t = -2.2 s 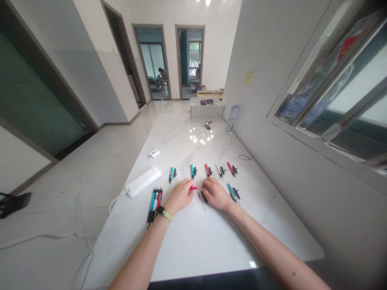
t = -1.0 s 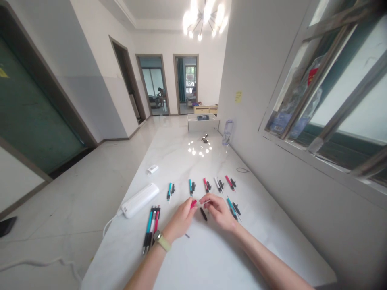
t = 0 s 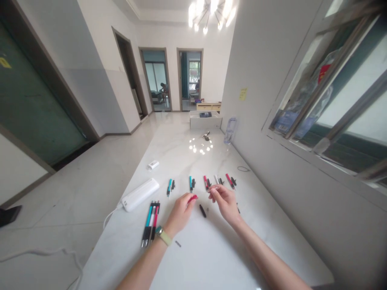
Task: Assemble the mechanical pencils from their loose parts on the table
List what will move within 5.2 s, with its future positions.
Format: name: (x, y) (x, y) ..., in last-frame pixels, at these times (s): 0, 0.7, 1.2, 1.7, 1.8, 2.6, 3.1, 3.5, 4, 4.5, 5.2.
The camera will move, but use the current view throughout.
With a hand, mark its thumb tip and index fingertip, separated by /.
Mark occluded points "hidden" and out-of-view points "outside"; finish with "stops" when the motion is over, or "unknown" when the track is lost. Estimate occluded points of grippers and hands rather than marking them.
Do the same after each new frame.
red pencil barrel: (192, 199) (195, 202) (197, 203) (195, 203) (194, 204) (180, 198) (183, 199) (183, 199) (184, 199) (188, 202) (190, 203)
thin white refill tube: (204, 193) (203, 196) (204, 196) (202, 197) (202, 197) (185, 193) (189, 193) (189, 192) (190, 193) (198, 196) (197, 200)
small metal spring: (178, 243) (178, 243) (178, 243) (178, 243) (178, 243) hidden hidden hidden hidden (207, 191) (200, 197)
left hand: (195, 198)/(199, 200) (198, 201)/(202, 204) (199, 202)/(202, 210) (198, 203)/(202, 206) (196, 201)/(200, 206) (186, 192)/(186, 200) (189, 194)/(188, 202) (190, 194)/(188, 202) (190, 195)/(189, 203) (193, 199)/(195, 205) (195, 201)/(198, 205)
right hand: (213, 188)/(210, 191) (203, 196)/(202, 200) (204, 196)/(203, 204) (200, 198)/(204, 205) (199, 200)/(203, 206) (186, 234)/(187, 236) (197, 232)/(193, 231) (195, 229)/(192, 233) (196, 221)/(191, 225) (209, 190)/(208, 190) (203, 197)/(202, 200)

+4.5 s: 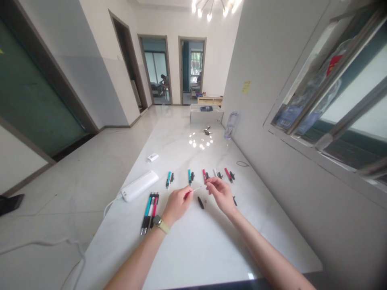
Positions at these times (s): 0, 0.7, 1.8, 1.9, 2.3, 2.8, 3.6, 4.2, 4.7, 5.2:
red pencil barrel: (187, 195) (189, 196) (190, 197) (190, 196) (188, 205) (189, 206) (187, 208) (189, 207) (191, 204) (188, 200)
thin white refill tube: (197, 189) (195, 193) (196, 195) (196, 194) (197, 197) (197, 197) (198, 195) (198, 197) (197, 196) (195, 192)
small metal spring: (206, 184) (199, 190) (199, 193) (199, 192) (199, 194) (199, 194) (201, 192) (200, 195) (199, 195) (196, 191)
right hand: (208, 183)/(207, 184) (202, 190)/(201, 193) (202, 191)/(203, 197) (202, 190)/(203, 196) (200, 192)/(202, 198) (201, 190)/(202, 196) (202, 189)/(203, 196) (201, 192)/(203, 199) (200, 192)/(202, 199) (199, 193)/(200, 197)

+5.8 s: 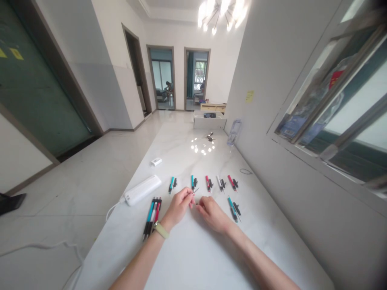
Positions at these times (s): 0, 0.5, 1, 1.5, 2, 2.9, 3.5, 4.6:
red pencil barrel: (188, 198) (188, 202) (189, 201) (194, 203) (194, 205) stops
black pencil grip: (198, 205) (209, 193) (210, 192) (204, 200) (201, 203) stops
left hand: (193, 194)/(194, 198) (193, 198)/(195, 203) (194, 198)/(196, 203) (197, 203)/(200, 204) (198, 205)/(201, 206) stops
right hand: (199, 204)/(202, 209) (212, 193)/(211, 192) (213, 194)/(211, 194) (206, 201)/(202, 201) (204, 200)/(205, 209) (204, 201)/(206, 206) (204, 202)/(206, 206) (204, 200)/(208, 211)

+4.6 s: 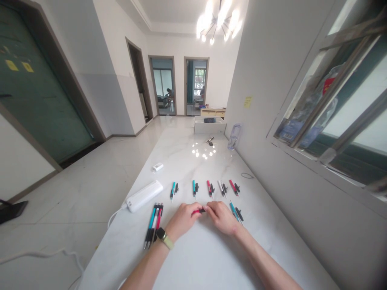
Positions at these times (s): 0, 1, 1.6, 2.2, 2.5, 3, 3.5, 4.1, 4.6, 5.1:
red pencil barrel: (195, 213) (192, 200) (191, 199) (180, 191) (181, 192) (186, 196) stops
black pencil grip: (202, 210) (203, 203) (201, 205) (191, 196) (192, 197) (196, 200) (198, 200) stops
silver cone tip: (208, 214) (208, 214) (208, 210) (208, 206) (208, 204) (203, 203) stops
left hand: (200, 214)/(205, 213) (190, 198)/(189, 197) (189, 195)/(186, 188) (182, 191)/(176, 185) (183, 192)/(177, 185) (187, 194)/(179, 185) (189, 194)/(180, 184) stops
right hand: (206, 206)/(210, 217) (208, 205)/(207, 207) (204, 206)/(208, 217) (208, 213)/(206, 217) (207, 207)/(205, 209) (204, 202)/(205, 202) (204, 204)/(204, 203) (204, 204)/(204, 207) (204, 204)/(205, 210) (205, 202)/(204, 213)

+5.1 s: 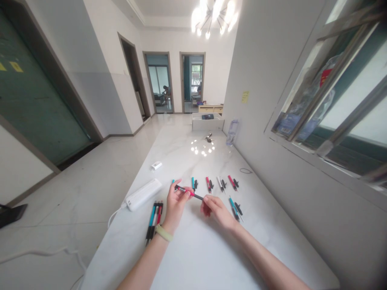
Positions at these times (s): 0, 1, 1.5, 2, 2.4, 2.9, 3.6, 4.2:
black pencil grip: (199, 197) (197, 202) (197, 199) (195, 200) (195, 202) (195, 206) (196, 207) (195, 202)
left hand: (189, 191)/(181, 180) (189, 191)/(182, 179) (183, 189)/(181, 187) (181, 188)/(178, 181) (181, 187)/(179, 180) (187, 190)/(186, 181) (190, 191)/(190, 184) (184, 188)/(182, 181)
right hand: (205, 198)/(204, 209) (200, 203)/(203, 215) (204, 203)/(203, 209) (200, 205)/(203, 215) (198, 207)/(201, 217) (195, 209)/(197, 219) (197, 208)/(199, 220) (199, 206)/(203, 217)

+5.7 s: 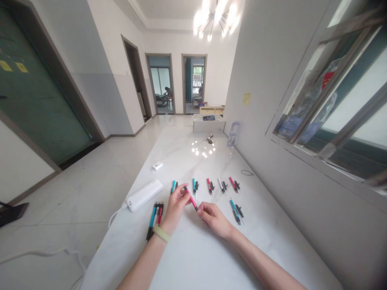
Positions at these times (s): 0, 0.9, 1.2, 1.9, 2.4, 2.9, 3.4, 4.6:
red pencil barrel: (190, 197) (173, 211) (163, 216) stops
black pencil grip: (197, 208) (173, 223) (161, 229) (159, 235) (159, 235) (159, 235) hidden hidden
silver cone tip: hidden (172, 233) (160, 238) (156, 245) (156, 245) (156, 245) hidden hidden
left hand: (190, 193)/(188, 185) (180, 204)/(179, 193) (169, 209)/(170, 201) (155, 213)/(157, 204) (154, 218)/(157, 211) (158, 217)/(157, 207) (169, 211)/(173, 203) (163, 215)/(165, 202)
right hand: (198, 211)/(204, 218) (201, 205)/(200, 214) (200, 207)/(201, 216) (198, 212)/(200, 220) (196, 217)/(197, 224) stops

